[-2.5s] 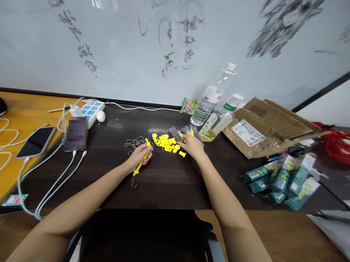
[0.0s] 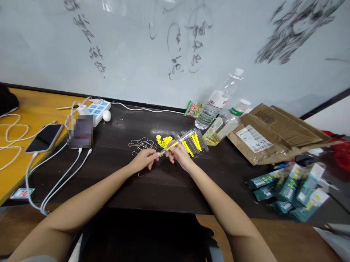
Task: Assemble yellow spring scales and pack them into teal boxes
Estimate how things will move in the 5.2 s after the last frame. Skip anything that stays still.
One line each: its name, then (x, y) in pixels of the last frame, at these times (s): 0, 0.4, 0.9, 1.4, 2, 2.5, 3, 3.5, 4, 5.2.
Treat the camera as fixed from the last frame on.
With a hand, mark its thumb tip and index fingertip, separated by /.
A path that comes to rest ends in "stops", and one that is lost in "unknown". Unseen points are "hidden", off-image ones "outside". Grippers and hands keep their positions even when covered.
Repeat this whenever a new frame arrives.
yellow scale rod with spring and hook: (160, 154) (161, 155) (158, 157) (160, 156) (173, 146) (174, 144) (174, 144) (174, 144) (175, 146) (171, 150)
clear plastic scale tube: (178, 142) (170, 150) (165, 152) (165, 150) (177, 145) (177, 142) (177, 142) (177, 141) (177, 143) (173, 150)
left hand: (160, 155)/(157, 159) (156, 145)/(158, 149) (150, 140)/(160, 148) (155, 143)/(160, 148) (165, 159)/(161, 154) (164, 159)/(164, 161) (163, 159)/(163, 163) (163, 157)/(163, 163) (162, 156)/(160, 163) (159, 153)/(153, 161)
right hand: (169, 148)/(170, 146) (159, 157)/(160, 154) (157, 160)/(156, 155) (159, 155)/(160, 153) (170, 146)/(173, 142) (176, 139)/(178, 139) (167, 147)/(169, 147) (167, 148)/(168, 148) (167, 149)/(168, 150) (160, 155)/(164, 151)

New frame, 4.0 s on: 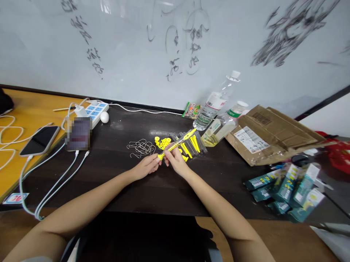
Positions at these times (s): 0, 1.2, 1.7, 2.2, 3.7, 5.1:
yellow scale rod with spring and hook: (173, 147) (170, 152) (171, 158) (166, 159) (152, 145) (150, 144)
clear plastic scale tube: (176, 145) (172, 152) (172, 158) (167, 159) (153, 145) (152, 144)
left hand: (161, 158)/(159, 164) (157, 155)/(152, 162) (157, 154)/(154, 162) (154, 150)/(150, 157) (142, 139)/(138, 146) (139, 142)/(136, 144)
right hand: (165, 151)/(167, 152) (159, 156)/(163, 153) (156, 159)/(161, 156) (160, 157)/(160, 157) (161, 151)/(160, 150) (174, 144)/(176, 143)

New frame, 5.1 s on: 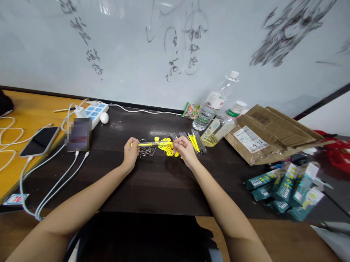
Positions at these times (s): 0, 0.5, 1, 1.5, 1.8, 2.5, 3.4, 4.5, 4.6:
right hand: (174, 144)/(176, 143) (173, 144)/(175, 143) (169, 147)/(172, 145) (171, 151)/(173, 151) (171, 151)/(173, 151) (181, 151)/(177, 149) (182, 146)/(182, 142) (178, 151)/(181, 145) (178, 151)/(180, 146)

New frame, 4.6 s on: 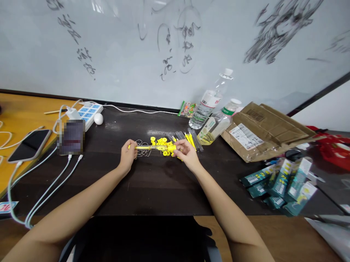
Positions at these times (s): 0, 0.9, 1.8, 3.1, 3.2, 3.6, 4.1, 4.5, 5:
yellow plastic end cap: (171, 148) (170, 149) (169, 152) (169, 150) (168, 146) (165, 144) (166, 143) (170, 147) (170, 148)
right hand: (174, 152)/(176, 146) (171, 152)/(172, 147) (169, 155)/(167, 151) (171, 152)/(173, 148) (178, 147)/(176, 144) (176, 153)/(174, 151) (174, 151)/(171, 151) (178, 145)/(178, 148) (174, 149)/(176, 148)

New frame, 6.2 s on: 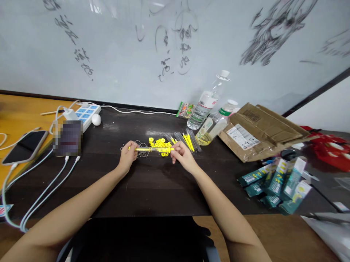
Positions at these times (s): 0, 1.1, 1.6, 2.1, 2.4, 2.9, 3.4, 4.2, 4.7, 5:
yellow scale rod with spring and hook: (149, 149) (149, 150) (149, 150) (150, 150) (150, 149) (151, 150) (155, 149) (152, 166) (151, 167) (152, 164)
clear plastic scale tube: (150, 149) (150, 150) (150, 150) (151, 150) (151, 149) (153, 150) (156, 149) (152, 166) (151, 167) (152, 164)
yellow plastic end cap: (168, 150) (169, 152) (168, 150) (168, 151) (168, 150) (170, 150) (173, 146) (162, 156) stops
small yellow adjusting nut: (173, 149) (172, 152) (172, 151) (171, 151) (171, 150) (175, 150) (179, 145) (166, 154) stops
left hand: (137, 144)/(136, 148) (138, 144)/(137, 149) (138, 144)/(137, 148) (139, 144)/(137, 149) (138, 144)/(137, 149) (141, 144)/(140, 149) (149, 152)/(149, 149) (155, 170)/(159, 154) (156, 168)/(164, 153) (157, 166)/(163, 152)
right hand: (171, 151)/(174, 150) (175, 147)/(174, 156) (173, 149)/(174, 155) (172, 150)/(173, 154) (172, 150)/(172, 153) (171, 153)/(171, 148) (176, 146)/(177, 143) (165, 157)/(165, 153) (167, 154)/(164, 153) (167, 153)/(165, 151)

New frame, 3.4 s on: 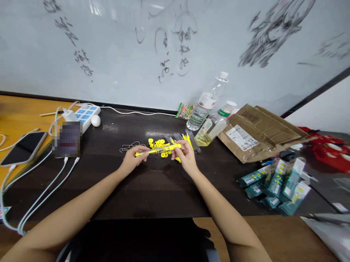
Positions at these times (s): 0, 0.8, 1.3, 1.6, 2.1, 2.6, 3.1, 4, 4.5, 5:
yellow scale rod with spring and hook: (154, 151) (151, 168) (150, 168) (152, 166) stops
clear plastic scale tube: (155, 151) (151, 168) (150, 168) (152, 166) stops
yellow plastic end cap: (173, 147) (162, 158) (161, 159) (162, 158) (160, 153) stops
small yellow adjusting nut: (178, 146) (166, 155) (165, 156) (166, 154) (163, 149) (163, 148) (165, 149) stops
left hand: (149, 153)/(149, 150) (155, 171)/(159, 155) (155, 169)/(163, 154) (156, 168)/(163, 153) (155, 167)/(156, 147) (155, 166)/(158, 147) (156, 166)/(159, 149) stops
right hand: (176, 147)/(176, 144) (164, 159)/(164, 155) (166, 156)/(164, 154) (167, 154)/(165, 152) (162, 152)/(159, 148) (163, 150)/(162, 149) (165, 148)/(161, 144) (167, 149)/(164, 148) (167, 152)/(160, 147) (163, 152)/(163, 151)

